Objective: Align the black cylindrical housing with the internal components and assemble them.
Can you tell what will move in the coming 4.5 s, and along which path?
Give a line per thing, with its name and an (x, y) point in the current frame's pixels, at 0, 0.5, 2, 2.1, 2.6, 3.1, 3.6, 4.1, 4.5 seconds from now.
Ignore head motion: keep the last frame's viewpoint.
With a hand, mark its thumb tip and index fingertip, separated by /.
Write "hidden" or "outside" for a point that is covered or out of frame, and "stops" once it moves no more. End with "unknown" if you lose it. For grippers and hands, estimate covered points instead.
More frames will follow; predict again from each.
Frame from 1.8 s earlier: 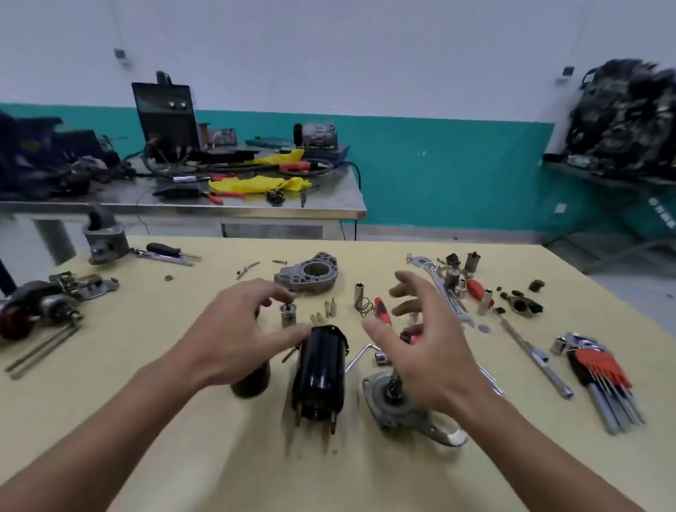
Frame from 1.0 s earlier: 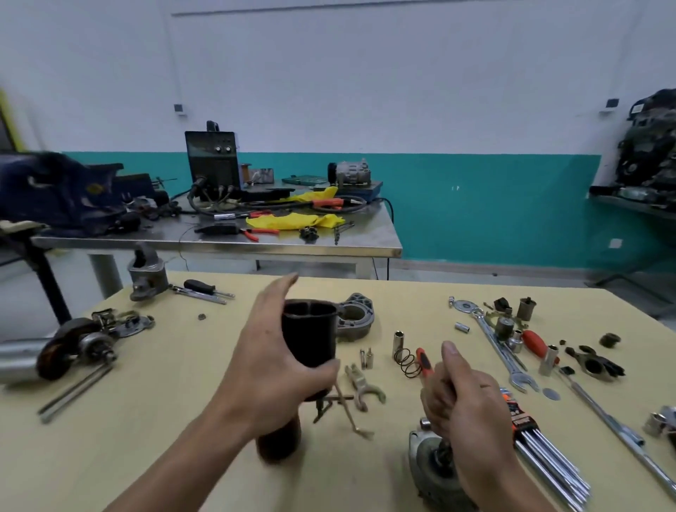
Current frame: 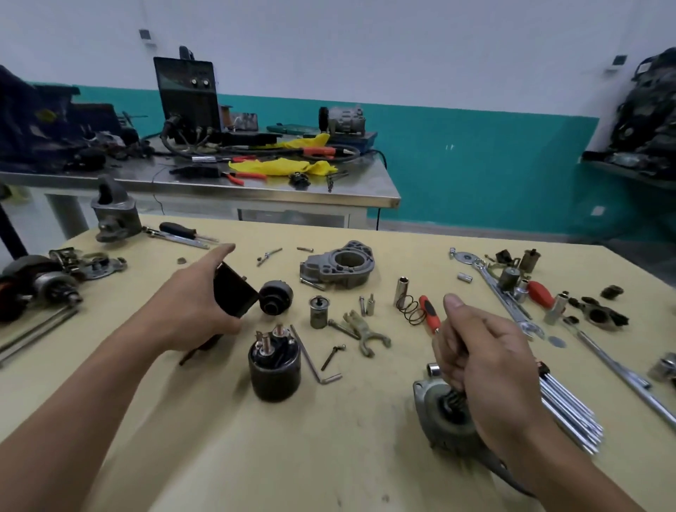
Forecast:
black cylindrical motor housing: (227, 299) (238, 311) (285, 321) stops
black solenoid with copper terminals: (275, 366) (275, 366) (315, 333) (346, 326) (396, 385) (391, 382) (378, 371) (388, 368) (365, 363)
gear plate with splined shaft: (449, 417) (441, 425) (466, 357) (471, 349) (485, 346) (471, 349) (448, 366) (450, 369) (434, 380)
left hand: (238, 325)/(235, 240) (247, 332)/(249, 271) (323, 373)/(315, 306) (364, 354)/(339, 293) (433, 443)/(427, 382) (424, 420)/(415, 353) (426, 397)/(401, 340) (429, 396)/(400, 315) (404, 371)/(393, 325)
right hand: (449, 299)/(462, 359) (431, 292)/(449, 356) (504, 270)/(478, 289) (524, 265)/(491, 283) (550, 256)/(517, 294) (516, 267)/(502, 297) (495, 288)/(471, 323) (490, 294)/(469, 329) (468, 307)/(449, 334)

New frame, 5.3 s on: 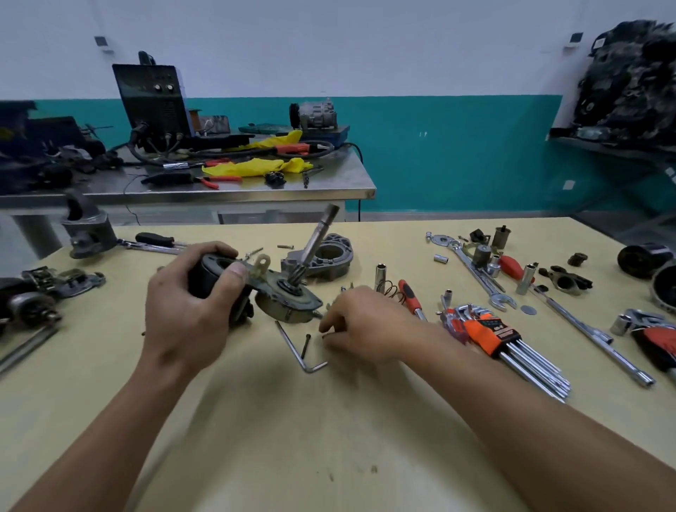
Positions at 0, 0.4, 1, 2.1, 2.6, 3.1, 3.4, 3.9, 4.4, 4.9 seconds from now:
black solenoid with copper terminals: (217, 285) (240, 299) (305, 357) (299, 349) (290, 343) (291, 339) (294, 342) (291, 337) (292, 334) (297, 339)
gear plate with splined shaft: (285, 292) (308, 333) (366, 411) (354, 404) (347, 390) (350, 391) (358, 393) (356, 390) (358, 387) (366, 387)
small fixing screw: (323, 336) (333, 334) (355, 331) (341, 345) (334, 340) (336, 335) (338, 337) (338, 332) (338, 330) (343, 329)
left hand: (240, 267)/(240, 258) (269, 299)/(279, 279) (325, 355)/(353, 329) (327, 358)/(329, 332) (318, 349)/(320, 319) (316, 345)/(319, 314) (324, 349)/(331, 323) (317, 341)/(330, 319) (318, 337)/(329, 317) (329, 346)/(336, 328)
right hand: (322, 336)/(316, 328) (335, 335)/(341, 339) (362, 329)/(346, 326) (352, 350)/(335, 345) (328, 330)/(317, 334) (336, 332)/(338, 349) (337, 336)/(342, 355) (333, 327)/(340, 350) (340, 328)/(337, 346) (347, 328)/(339, 347)

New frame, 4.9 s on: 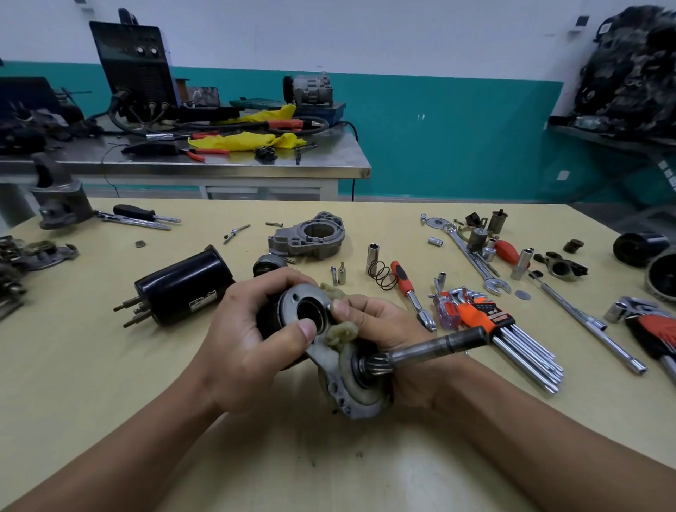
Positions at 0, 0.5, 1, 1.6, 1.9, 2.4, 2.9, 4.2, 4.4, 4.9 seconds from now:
black solenoid with copper terminals: (279, 317) (280, 317) (277, 312) (287, 313) (295, 331) (290, 334) (291, 335) (298, 345) stops
gear plate with splined shaft: (352, 369) (355, 365) (353, 362) (350, 377) (345, 393) (342, 397) (339, 401) stops
small fixing screw: (330, 307) (330, 309) (332, 313) (334, 317) (332, 332) (330, 334) hidden (340, 343) stops
left hand: (313, 325)/(323, 307) (313, 323)/(326, 301) (312, 300)/(322, 290) (317, 317)/(338, 291) (321, 319)/(346, 309) (318, 320)/(341, 313) (317, 321)/(343, 316) (318, 315)/(344, 324) stops
right hand: (334, 306)/(325, 326) (327, 303)/(343, 332) (328, 303)/(315, 325) (334, 317)/(329, 296) (335, 330)/(331, 323) (331, 330)/(332, 329) (325, 324)/(341, 339) (363, 269)/(398, 306) (416, 294)/(444, 301) (441, 312)/(459, 306)

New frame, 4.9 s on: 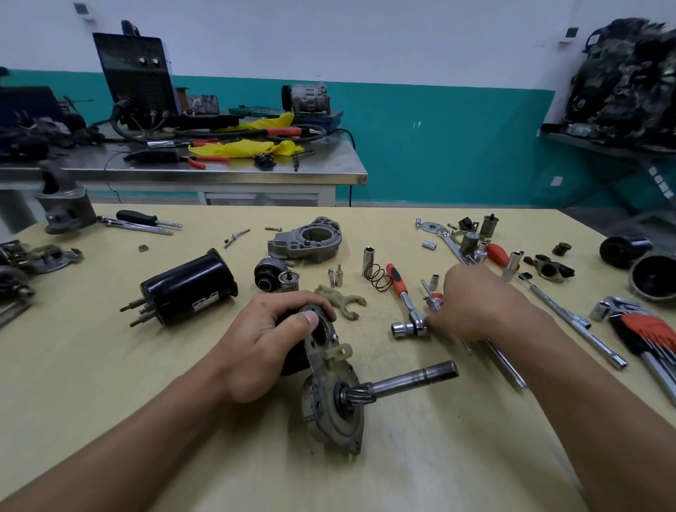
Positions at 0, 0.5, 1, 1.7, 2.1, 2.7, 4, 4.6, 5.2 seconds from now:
screwdriver with clear red handle: (434, 301) (387, 285) (381, 308) (376, 303) (381, 307) (384, 310) (385, 312) (381, 308) (380, 309)
right hand: (434, 312)/(451, 305) (395, 286)/(391, 287) (389, 306)/(381, 304) (377, 263)/(370, 290) (375, 258)/(404, 323) (375, 293)/(384, 307) (373, 264)/(401, 317) (372, 307)/(382, 312) (370, 272)/(405, 326)

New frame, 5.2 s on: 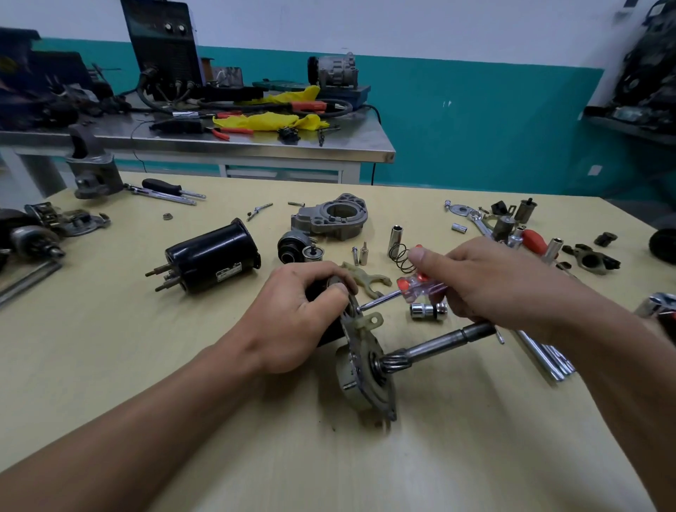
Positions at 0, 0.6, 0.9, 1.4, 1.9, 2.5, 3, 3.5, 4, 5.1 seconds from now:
black solenoid with copper terminals: (331, 318) (337, 319) (331, 320) (324, 323) (320, 313) (333, 311) (343, 311) (334, 313) (330, 314) (346, 302)
screwdriver with clear red handle: (412, 287) (419, 286) (411, 289) (405, 297) (405, 285) (415, 286) (420, 286) (415, 286) (413, 282) (490, 252)
left hand: (342, 288)/(359, 297) (342, 283)/(360, 299) (340, 282)/(358, 298) (339, 282)/(356, 299) (335, 280)/(357, 297) (335, 280)/(355, 296) (339, 279)/(357, 297) (337, 276)/(353, 295) (335, 279)/(353, 294) (330, 276)/(344, 291)
right hand: (402, 248)/(437, 307) (407, 246)/(436, 313) (405, 265)/(426, 298) (405, 272)/(429, 309) (410, 267)/(425, 291) (405, 256)/(433, 309) (402, 265)/(422, 307) (403, 276)/(408, 290) (399, 276)/(400, 284) (466, 246)/(477, 264)

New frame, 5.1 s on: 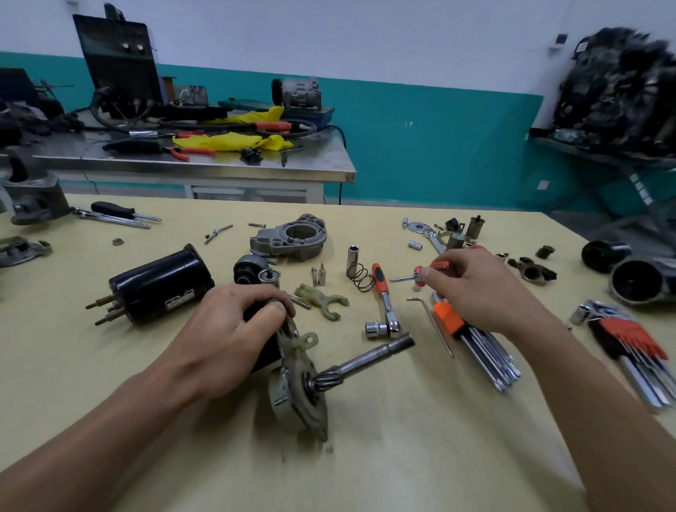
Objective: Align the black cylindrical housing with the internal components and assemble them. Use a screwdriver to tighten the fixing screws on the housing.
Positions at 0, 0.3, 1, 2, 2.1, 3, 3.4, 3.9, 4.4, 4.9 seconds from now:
black cylindrical motor housing: (162, 285) (162, 285) (162, 285) (177, 235) (215, 249) (279, 242) (310, 247) (465, 248) (424, 276) (351, 308)
black solenoid with copper terminals: (265, 340) (253, 346) (264, 347) (237, 369) (237, 369) (237, 369) (237, 369) (279, 353) (260, 338) (263, 276)
gear plate with splined shaft: (302, 386) (295, 385) (321, 373) (328, 369) (328, 369) (328, 369) (328, 369) (347, 361) (315, 292) (316, 228)
screwdriver with clear red handle: (423, 277) (429, 280) (399, 304) (399, 304) (399, 304) (399, 304) (399, 304) (399, 304) hidden hidden
left hand: (278, 303)/(296, 316) (273, 304)/(291, 317) (301, 299)/(281, 330) (176, 204)/(216, 236) (210, 212)/(262, 247) (276, 227)/(328, 243) (318, 256)/(335, 245) (324, 365)/(280, 341) (307, 347)/(302, 328) (284, 267)/(274, 257)
right hand: (415, 266)/(426, 283) (418, 278)/(428, 282) (410, 241)/(415, 277) (369, 239)/(370, 255) (310, 277)/(320, 241) (286, 308)/(310, 243) (318, 266)/(320, 227) (432, 252)/(422, 222) (398, 276)/(387, 250) (310, 332)/(326, 273)

